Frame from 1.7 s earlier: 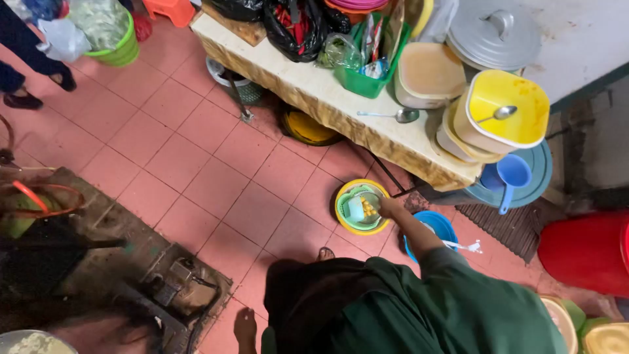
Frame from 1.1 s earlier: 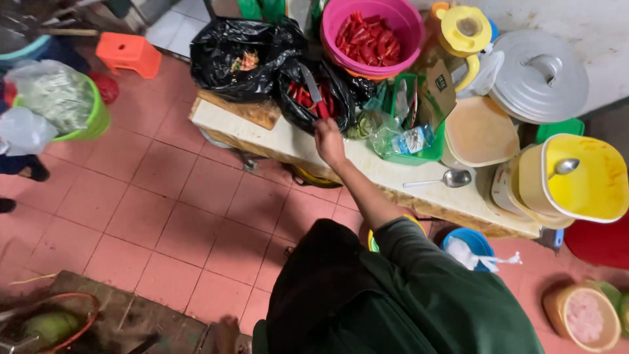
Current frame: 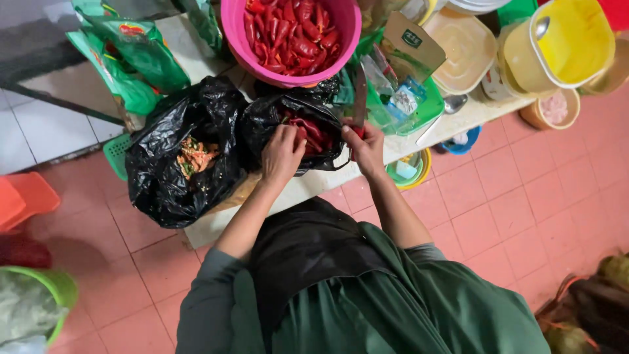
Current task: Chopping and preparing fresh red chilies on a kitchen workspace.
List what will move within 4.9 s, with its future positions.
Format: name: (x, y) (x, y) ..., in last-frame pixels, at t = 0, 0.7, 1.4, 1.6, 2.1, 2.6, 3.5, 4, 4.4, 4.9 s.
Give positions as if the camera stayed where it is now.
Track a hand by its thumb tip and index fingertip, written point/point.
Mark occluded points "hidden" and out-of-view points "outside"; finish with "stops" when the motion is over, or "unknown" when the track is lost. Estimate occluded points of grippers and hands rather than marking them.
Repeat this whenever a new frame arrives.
red-handled kitchen knife: (359, 106) (208, 161) (206, 172) (197, 181) (217, 186) (229, 191) (218, 176) (216, 182) (221, 178) (224, 190)
red chili pepper: (298, 136) (192, 189) (181, 180) (180, 179) (180, 182) (174, 184) (192, 175) (197, 182) (194, 190) (197, 183)
left hand: (303, 139)/(296, 131) (200, 194)/(187, 183) (188, 184)/(182, 171) (187, 183)/(179, 172) (188, 186)/(183, 175) (181, 187)/(173, 175) (197, 191)/(188, 184) (200, 189)/(179, 177) (191, 182)/(189, 177) (186, 180)/(194, 176)
right hand: (346, 126)/(344, 119) (192, 182)/(190, 177) (200, 171)/(191, 152) (197, 186)/(183, 172) (200, 189)/(203, 177) (210, 194)/(221, 186) (200, 183)/(201, 175) (209, 186)/(198, 163) (211, 180)/(204, 164) (205, 191)/(200, 169)

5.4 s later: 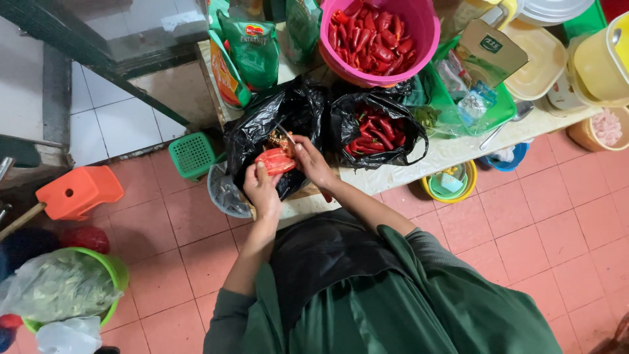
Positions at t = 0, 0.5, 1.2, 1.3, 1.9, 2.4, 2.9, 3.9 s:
red-handled kitchen knife: (304, 157) (307, 171) (371, 137) (377, 126) (446, 49) (428, 90) (427, 88) (450, 80)
black plastic bag of whole chilies: (374, 131) (374, 131) (374, 131) (374, 131) (374, 131) (385, 135) (392, 130) (412, 128)
red chili pepper: (275, 162) (255, 155) (346, 138) (371, 130) hidden hidden hidden hidden
left hand: (259, 163)/(266, 161) (246, 163)/(246, 160) (344, 142)/(344, 133) (366, 134)/(369, 125) (423, 69)/(418, 44) (360, 106)/(363, 103) (397, 122)/(399, 114) (393, 100)/(389, 93)
right hand: (298, 145)/(290, 138) (289, 170)/(289, 155) (363, 141)/(364, 111) (378, 138)/(375, 112) (430, 60)/(436, 31) (424, 97)/(423, 91) (422, 96)/(425, 91) (439, 97)/(443, 84)

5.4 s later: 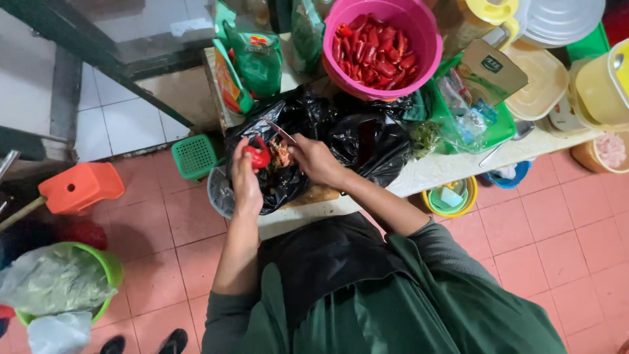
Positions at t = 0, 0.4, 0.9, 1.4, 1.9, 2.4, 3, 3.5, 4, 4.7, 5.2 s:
red-handled kitchen knife: (294, 142) (282, 159) (291, 166) (309, 173) (311, 172) (321, 155) (307, 154) (306, 172) (310, 156) (307, 169) (299, 168)
curved red chili pepper: (258, 154) (258, 147) (264, 150) (247, 155) (245, 157) (266, 162) (280, 156) (282, 154) (286, 160) (283, 155) (279, 157)
left hand: (242, 152)/(243, 139) (273, 162)/(255, 149) (276, 165)/(255, 158) (263, 170)/(237, 156) (261, 170)/(252, 163) (265, 175)/(261, 163) (277, 163)/(275, 161) (283, 157)/(273, 149) (284, 164)/(275, 148) (275, 157)/(272, 148) (268, 155)/(267, 150)
right hand: (287, 151)/(285, 143) (279, 166)/(273, 143) (285, 166)/(281, 146) (297, 175)/(293, 161) (302, 171)/(298, 161) (306, 157)/(299, 147) (290, 171)/(293, 161) (292, 169)/(290, 151) (297, 153)/(293, 149) (295, 169)/(293, 148) (288, 165)/(287, 146)

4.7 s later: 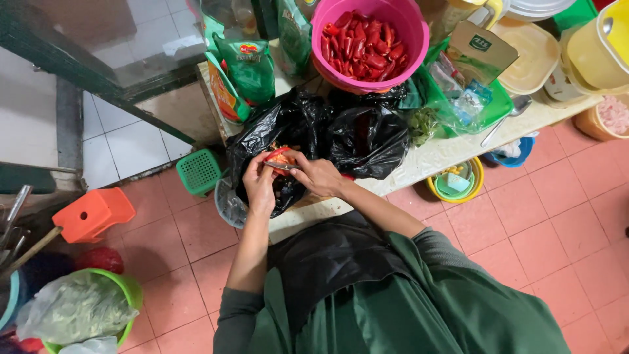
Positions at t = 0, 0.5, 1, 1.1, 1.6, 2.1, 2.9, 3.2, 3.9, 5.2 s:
red-handled kitchen knife: (305, 170) (296, 169) (293, 169) (293, 167) (308, 164) (309, 153) (315, 165) (338, 135) (395, 143) (397, 103)
black plastic bag of whole chilies: (367, 142) (367, 142) (367, 142) (367, 142) (367, 142) (367, 142) (367, 142) (367, 142) (355, 141) (358, 129)
curved red chili pepper: (279, 158) (276, 161) (275, 163) (274, 162) (258, 158) (279, 159) (298, 152) (326, 141) hidden hidden
left hand: (272, 161)/(268, 153) (265, 160)/(264, 155) (269, 162)/(266, 158) (267, 160)/(265, 159) (248, 161)/(244, 159) (261, 168)/(260, 153) (293, 161)/(292, 156) (326, 143)/(333, 140) (341, 128)/(338, 122) (343, 110)/(340, 105)
right hand: (293, 171)/(288, 151) (285, 168)/(283, 150) (286, 167)/(279, 151) (285, 167)/(279, 152) (299, 151)/(289, 141) (292, 144)/(287, 146) (301, 163)/(290, 140) (322, 142)/(330, 124) (383, 146)/(376, 135) (392, 104)/(386, 91)

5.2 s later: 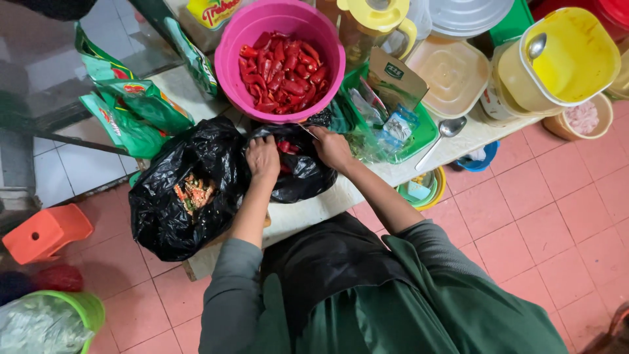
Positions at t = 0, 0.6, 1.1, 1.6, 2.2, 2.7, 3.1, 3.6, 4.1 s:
red-handled kitchen knife: (320, 141) (328, 133) (290, 175) (312, 175) (264, 205) (241, 193) (212, 224) (219, 224) (235, 219)
curved red chili pepper: (284, 148) (240, 177) (247, 185) (271, 209) (235, 216) (205, 218) (189, 212) (187, 213) (175, 221)
left hand: (273, 146)/(269, 140) (239, 181)/(228, 167) (248, 194)/(244, 178) (270, 208)/(274, 201) (242, 223)/(229, 210) (211, 226)/(208, 215) (200, 223)/(189, 213) (202, 224)/(190, 221) (188, 233)/(177, 227)
right hand: (315, 142)/(308, 129) (325, 137)/(317, 123) (278, 188)/(275, 175) (290, 165)/(293, 163) (242, 209)/(241, 207) (228, 202)/(220, 193) (211, 227)/(195, 213) (210, 229)/(201, 210) (230, 220)/(210, 203)

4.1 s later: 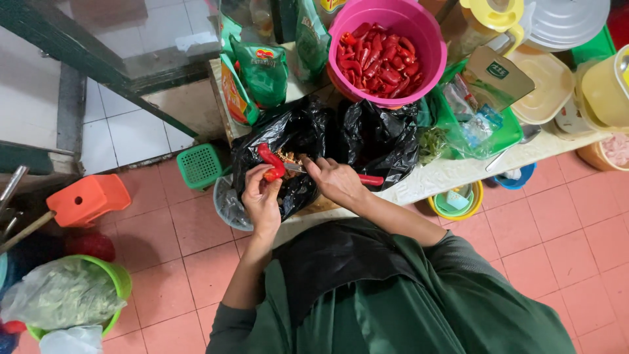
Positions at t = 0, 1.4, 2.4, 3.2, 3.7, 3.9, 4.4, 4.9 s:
red-handled kitchen knife: (323, 173) (312, 163) (308, 177) (307, 174) (316, 174) (339, 158) (409, 133) (460, 62)
curved red chili pepper: (273, 164) (293, 166) (287, 175) (283, 170) (286, 170) (305, 161) (405, 124) hidden
left hand: (282, 178)/(273, 170) (293, 172)/(283, 155) (277, 166)/(281, 162) (268, 164)/(273, 163) (266, 168)/(264, 166) (308, 167)/(293, 149) (402, 128)/(409, 125) (438, 58)/(434, 27)
right hand: (318, 174)/(304, 154) (306, 165)/(298, 152) (301, 178)/(295, 162) (296, 170)/(291, 154) (304, 155)/(294, 169) (318, 159)/(312, 150) (402, 135)/(402, 118) (444, 69)/(456, 39)

